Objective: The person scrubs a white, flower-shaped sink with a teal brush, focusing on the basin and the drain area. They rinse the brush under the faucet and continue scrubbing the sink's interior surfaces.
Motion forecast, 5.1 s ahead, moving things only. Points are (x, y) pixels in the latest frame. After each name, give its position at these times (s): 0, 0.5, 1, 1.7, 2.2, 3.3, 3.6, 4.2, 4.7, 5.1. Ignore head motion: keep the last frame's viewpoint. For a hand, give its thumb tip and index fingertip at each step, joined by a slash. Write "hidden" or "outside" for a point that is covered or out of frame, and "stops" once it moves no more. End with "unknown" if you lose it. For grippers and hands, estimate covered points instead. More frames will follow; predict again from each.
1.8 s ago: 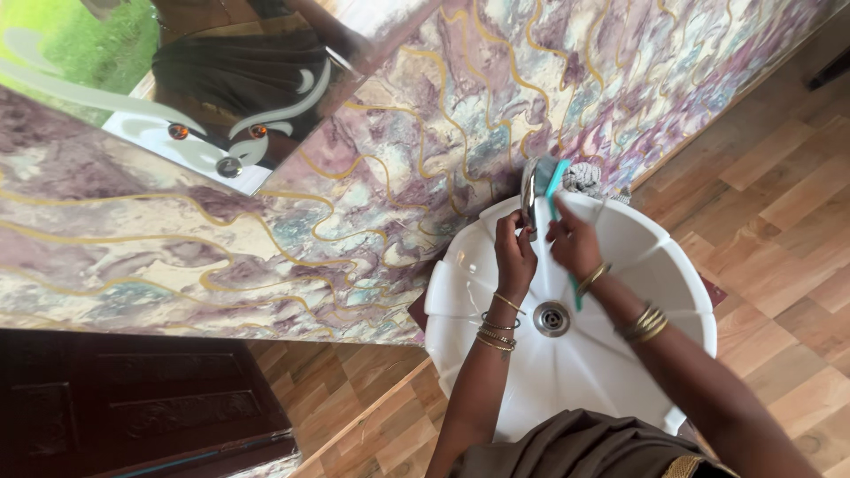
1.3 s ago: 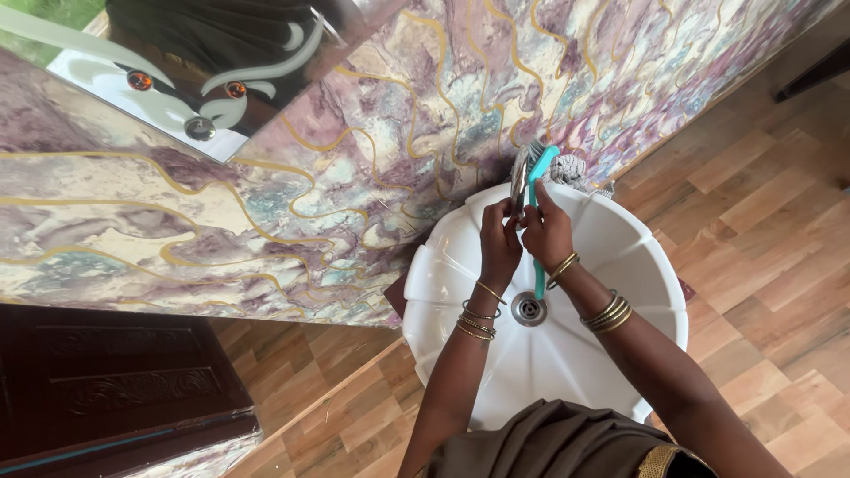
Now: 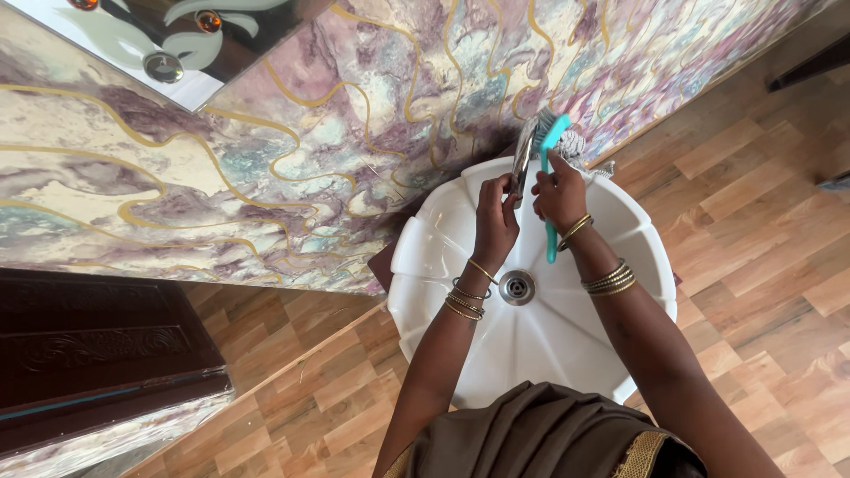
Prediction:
teal scrub brush: (547, 175) (556, 171) (551, 166) (551, 159) (551, 162) (539, 193) (524, 209) (531, 146) (491, 145) (476, 122)
left hand: (513, 195)/(514, 178) (512, 193)/(512, 177) (512, 189)/(514, 172) (513, 188)/(513, 169) (513, 186)/(512, 168) (493, 206)/(493, 185) (487, 203)/(485, 190) (500, 211)/(497, 183) stops
right hand: (539, 178)/(544, 153) (546, 170)/(555, 147) (544, 165)/(552, 144) (544, 159)/(552, 138) (542, 164)/(547, 142) (541, 225)/(540, 184) (523, 232)/(522, 190) (501, 144)/(514, 138) (484, 131)/(500, 133) (477, 113)/(491, 109)

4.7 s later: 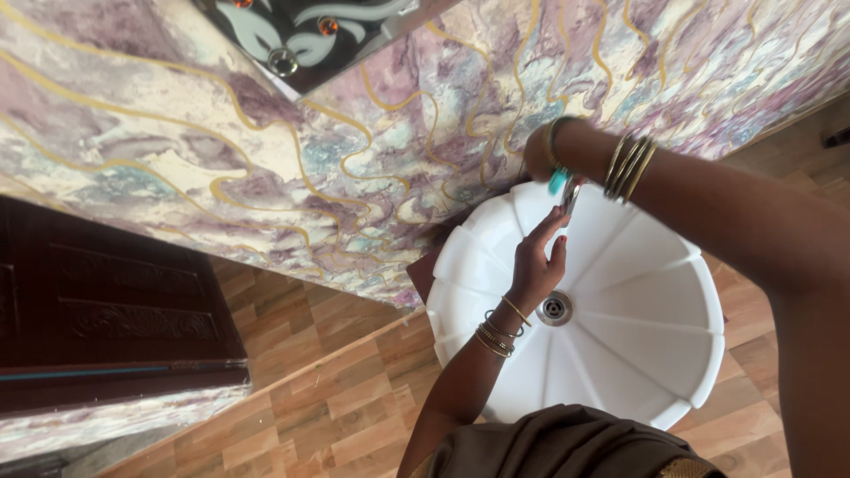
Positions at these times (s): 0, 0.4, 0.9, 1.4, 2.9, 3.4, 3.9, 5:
teal scrub brush: (558, 179) (544, 157) (623, 167) (591, 194) (608, 191) (602, 192) (602, 215) (599, 225)
left hand: (561, 237)/(566, 214) (560, 240)/(566, 217) (557, 243)/(563, 221) (561, 245)/(567, 222) (563, 246)/(570, 225) (564, 246)/(571, 226) (567, 246)/(574, 226) (568, 246)/(578, 227)
right hand: (552, 166)/(567, 169) (547, 149)/(560, 146) (609, 174)/(624, 177) (590, 181)/(583, 179) (613, 178)/(607, 182) (602, 180)/(597, 183) (600, 212)/(599, 188) (600, 241)/(598, 211)

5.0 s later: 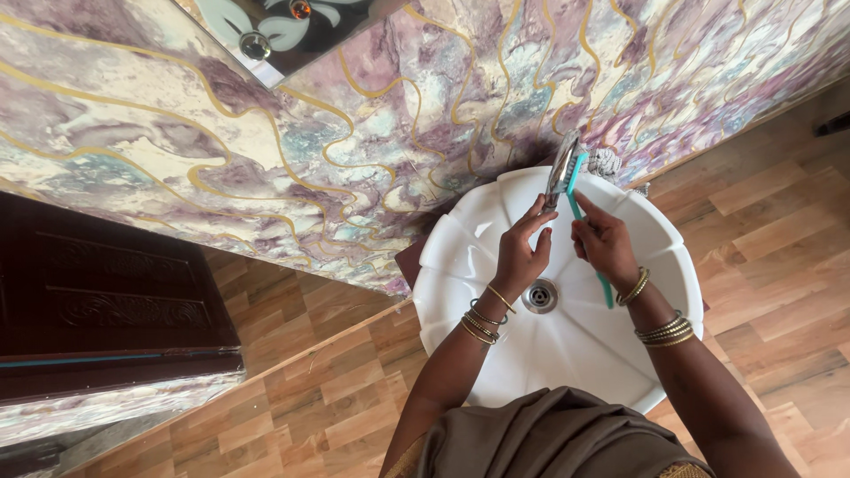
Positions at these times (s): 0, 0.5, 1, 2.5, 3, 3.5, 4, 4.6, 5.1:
teal scrub brush: (578, 212) (579, 228) (588, 245) (594, 157) (584, 160) (583, 153) (584, 156) (578, 152) (577, 154)
left hand: (546, 233)/(556, 214) (545, 233)/(554, 216) (536, 228)/(541, 215) (542, 232)/(543, 203) (545, 236)/(543, 201) (553, 241)/(539, 201) (555, 248)/(537, 206) stops
right hand: (578, 228)/(577, 198) (579, 239)/(574, 203) (582, 253)/(583, 220) (600, 180)/(585, 150) (589, 176)/(578, 149) (590, 178)/(577, 155) (587, 182)/(577, 156) stops

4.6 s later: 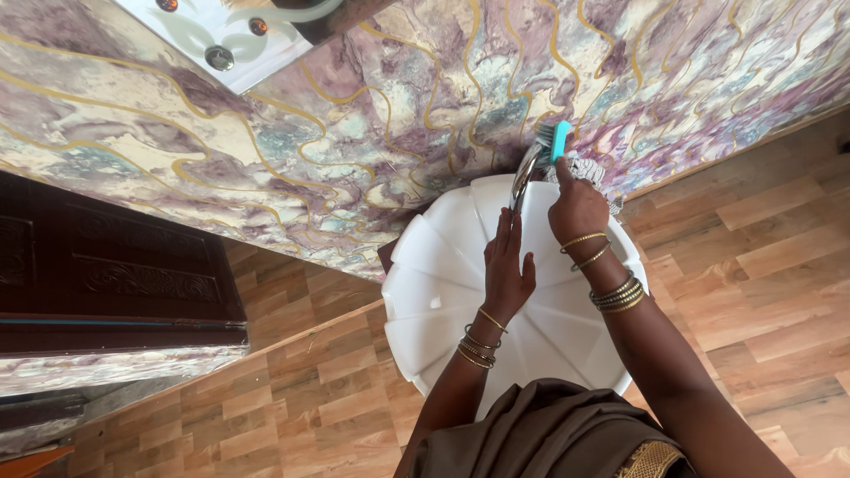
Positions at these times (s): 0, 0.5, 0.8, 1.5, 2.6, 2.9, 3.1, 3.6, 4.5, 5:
teal scrub brush: (560, 162) (560, 163) (554, 175) (560, 176) (551, 195) (557, 191) (560, 188) (564, 191) (562, 193) (557, 197)
right hand: (568, 195)/(563, 163) (562, 194)/(558, 161) (561, 210)/(556, 173) (559, 199)/(557, 165) (540, 200)/(552, 170) (550, 192)/(559, 167) (552, 194)/(561, 170) (559, 191)/(567, 168) (553, 193)/(567, 167) (550, 196)/(565, 165)

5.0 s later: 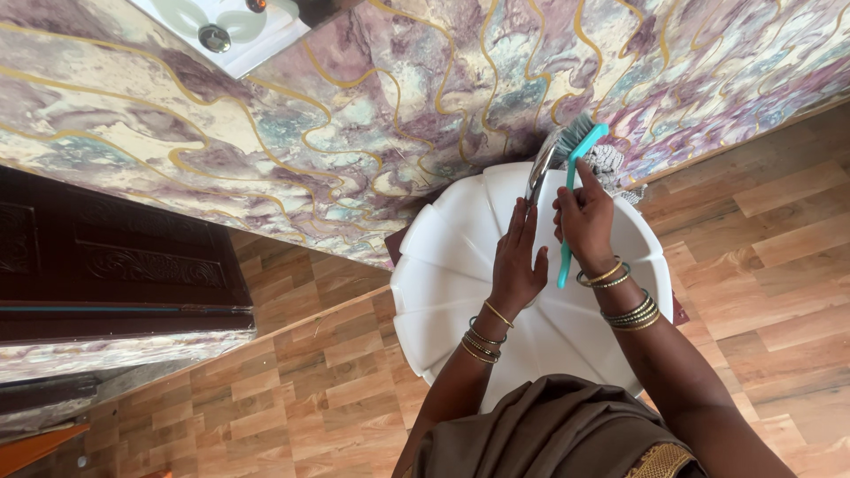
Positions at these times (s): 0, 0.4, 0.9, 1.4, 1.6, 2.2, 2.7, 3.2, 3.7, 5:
teal scrub brush: (571, 186) (570, 186) (572, 184) (575, 174) (569, 188) (570, 194) (565, 190) (567, 191) (563, 198) (549, 243)
left hand: (544, 249)/(529, 205) (543, 248)/(529, 202) (542, 248)/(528, 203) (542, 248)/(529, 202) (543, 247)/(529, 203) (544, 247)/(529, 203) (543, 246)/(528, 204) (544, 245)/(529, 202) (544, 244)/(530, 201) (443, 267)/(434, 246)
right hand: (563, 184)/(579, 153) (559, 191)/(579, 157) (561, 192)/(581, 156) (562, 185)/(582, 151) (558, 193)/(577, 156) (559, 205)/(577, 172) (555, 207)/(571, 172) (557, 200)/(574, 164) (554, 207)/(569, 170) (559, 262)/(541, 234)

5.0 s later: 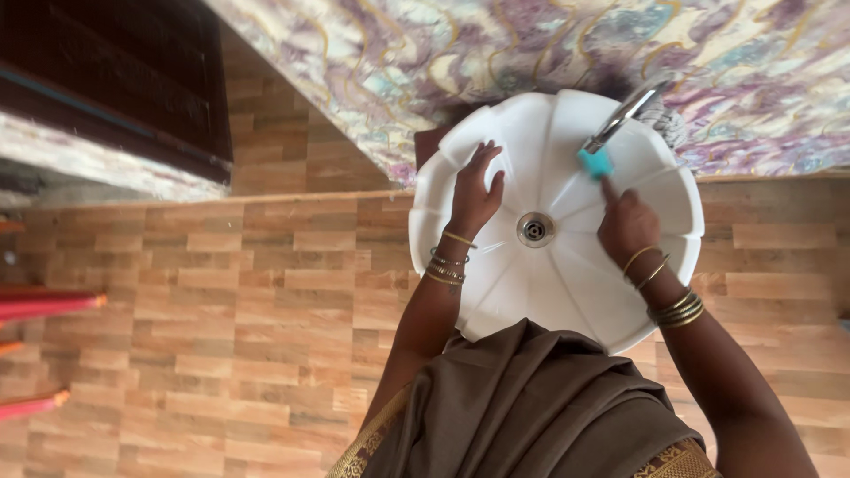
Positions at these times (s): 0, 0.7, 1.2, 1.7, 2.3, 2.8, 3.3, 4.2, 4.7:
teal scrub brush: (608, 189) (559, 207) (558, 157) (547, 155) (528, 221) (529, 238) (533, 234) (538, 265) (567, 269)
left hand: (498, 173)/(499, 148) (487, 167)/(488, 150) (487, 168)/(489, 154) (484, 157)/(488, 143) (472, 150)/(465, 127) (471, 146)/(468, 125) (477, 146)/(468, 122) (481, 145)/(466, 119) (528, 163)/(520, 130)
right hand: (611, 211)/(605, 177) (568, 239)/(561, 197) (564, 200)/(558, 157) (553, 202)/(551, 157) (535, 244)/(525, 201) (547, 264)/(528, 223) (551, 263)/(529, 223) (547, 287)/(532, 249) (566, 290)/(565, 254)

